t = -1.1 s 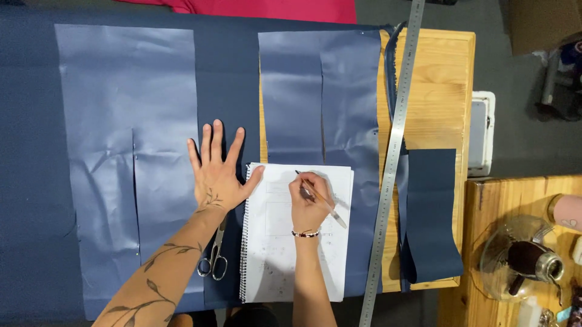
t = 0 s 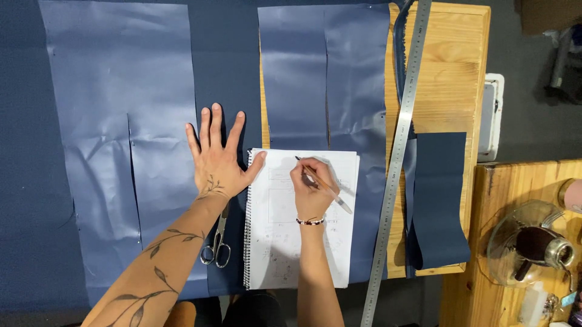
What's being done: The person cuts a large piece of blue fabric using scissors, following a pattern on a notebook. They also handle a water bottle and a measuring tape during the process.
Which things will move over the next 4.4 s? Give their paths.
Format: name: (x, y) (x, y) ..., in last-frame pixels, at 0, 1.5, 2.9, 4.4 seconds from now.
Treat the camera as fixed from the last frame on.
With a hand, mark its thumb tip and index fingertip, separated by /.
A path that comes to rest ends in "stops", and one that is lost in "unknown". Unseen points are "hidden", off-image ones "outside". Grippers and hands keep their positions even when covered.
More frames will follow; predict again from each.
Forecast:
right hand: (300, 164)/(303, 160) (305, 167)/(308, 164) (307, 167)/(313, 166) (306, 171)/(308, 171)

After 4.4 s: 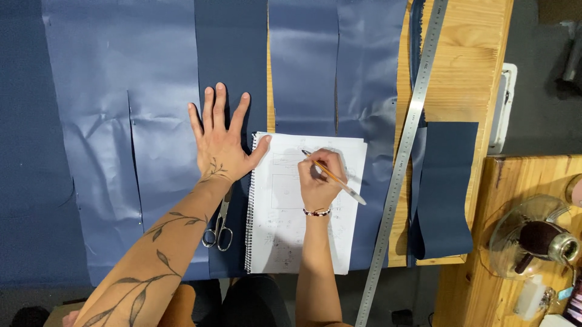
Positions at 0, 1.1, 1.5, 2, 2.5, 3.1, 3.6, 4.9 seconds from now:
orange pen with clear end: (334, 177) (334, 179) (323, 179) (299, 174) stops
right hand: (311, 158)/(313, 158) (311, 158)/(313, 157) (300, 155)/(303, 153) (278, 151)/(279, 151) (275, 151)/(275, 152) (278, 152)/(278, 151) (280, 152)/(282, 151) (286, 153)/(284, 153)

